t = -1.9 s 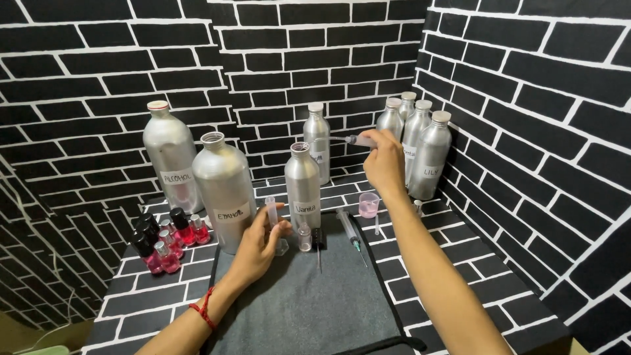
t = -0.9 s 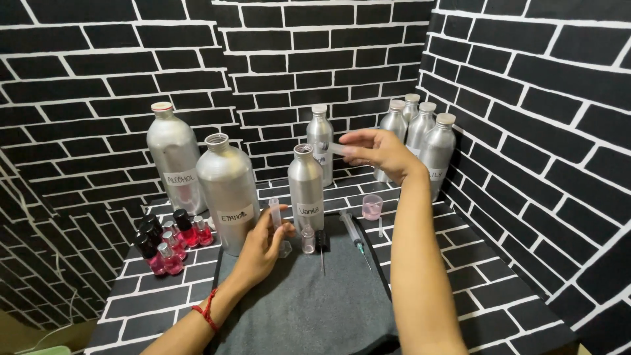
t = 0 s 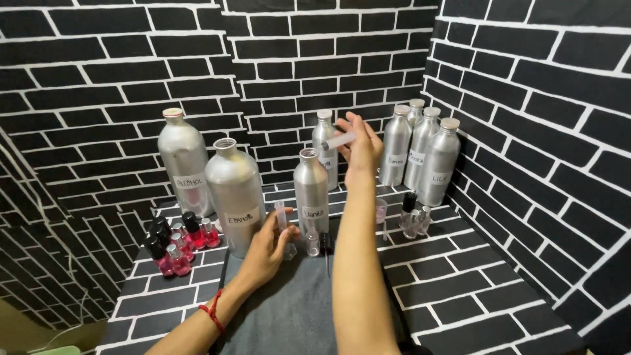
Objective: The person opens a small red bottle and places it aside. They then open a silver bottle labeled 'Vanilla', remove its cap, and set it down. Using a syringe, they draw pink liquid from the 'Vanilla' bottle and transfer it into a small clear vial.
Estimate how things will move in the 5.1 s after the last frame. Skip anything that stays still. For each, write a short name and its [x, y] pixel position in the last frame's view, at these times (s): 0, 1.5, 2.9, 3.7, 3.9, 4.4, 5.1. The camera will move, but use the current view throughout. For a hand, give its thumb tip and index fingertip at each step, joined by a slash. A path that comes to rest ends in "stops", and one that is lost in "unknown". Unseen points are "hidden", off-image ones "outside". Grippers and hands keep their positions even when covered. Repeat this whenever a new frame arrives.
plastic syringe with flexible tube: [340, 140] [344, 143] [348, 145] stops
right hand: [359, 117]/[350, 114] [367, 123]/[366, 116] [372, 140]/[390, 121] [375, 138]/[392, 127] [376, 134]/[394, 125] [375, 133]/[399, 128] [375, 133]/[404, 130]

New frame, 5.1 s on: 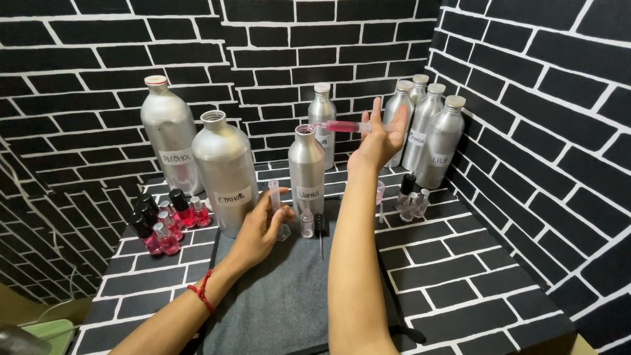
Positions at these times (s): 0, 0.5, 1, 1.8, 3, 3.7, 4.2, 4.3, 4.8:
plastic syringe with flexible tube: [349, 127] [349, 127] [349, 128] [347, 132] [364, 124] [375, 125] [376, 126] [373, 125] [363, 126]
right hand: [376, 110]/[406, 107] [373, 112]/[407, 111] [374, 113]/[406, 113] [384, 126]/[388, 134] [380, 125]/[380, 139] [388, 132]/[383, 141] [388, 129]/[386, 138] [385, 125]/[382, 134] [379, 117]/[388, 129]

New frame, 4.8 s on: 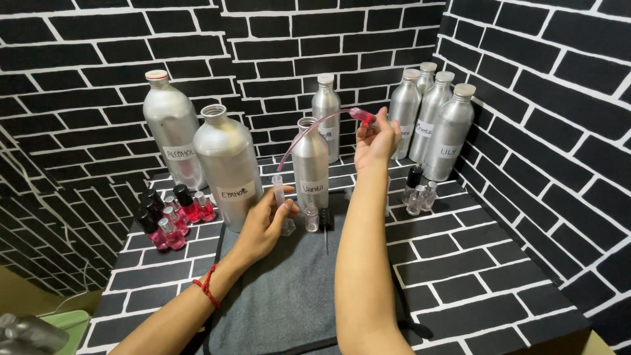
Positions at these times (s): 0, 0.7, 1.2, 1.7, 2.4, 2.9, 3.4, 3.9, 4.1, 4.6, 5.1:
left hand: [287, 202]/[294, 190] [287, 203]/[295, 190] [294, 214]/[297, 191] stops
right hand: [384, 108]/[394, 120] [384, 107]/[399, 115] [390, 104]/[406, 109] [391, 102]/[402, 107] [389, 101]/[397, 107] [390, 102]/[394, 107] [391, 102]/[393, 108] [392, 104]/[392, 111] stops

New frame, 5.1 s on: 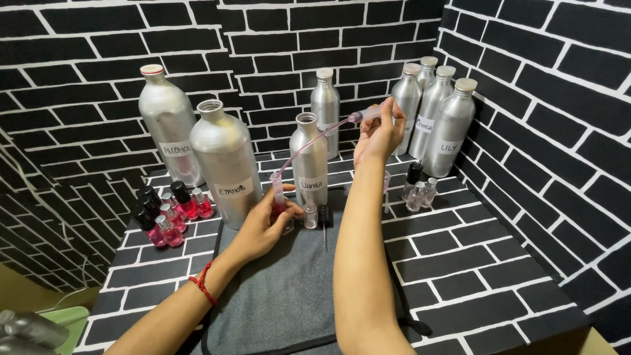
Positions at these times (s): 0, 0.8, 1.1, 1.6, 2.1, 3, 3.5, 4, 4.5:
plastic syringe with flexible tube: [369, 113] [369, 114] [368, 114] [368, 114] [369, 113] [399, 107] [412, 107] stops
right hand: [393, 99]/[392, 110] [393, 100]/[392, 111] [393, 100]/[391, 110] [393, 99]/[391, 109] [392, 98]/[390, 110] [424, 104]/[419, 119] [442, 105]/[436, 118] [443, 101]/[440, 111] [440, 104]/[426, 115]

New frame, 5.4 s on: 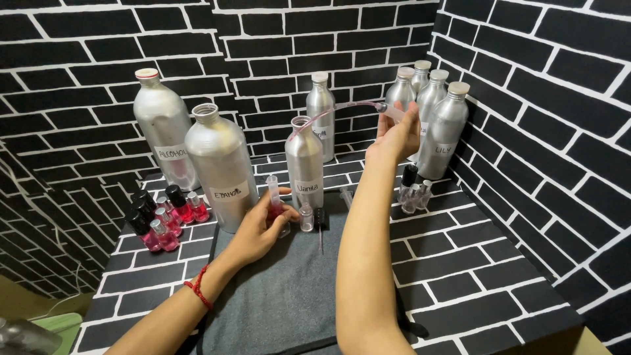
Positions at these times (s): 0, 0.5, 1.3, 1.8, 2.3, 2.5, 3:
plastic syringe with flexible tube: [393, 112] [385, 106] [390, 107] [400, 105] [422, 111] [429, 113] [444, 99]
right hand: [420, 107]/[413, 106] [407, 96]/[403, 94] [413, 103]/[414, 103] [426, 98]/[429, 99] [448, 106]/[451, 105] [459, 100]/[461, 97] [469, 87]/[472, 76]

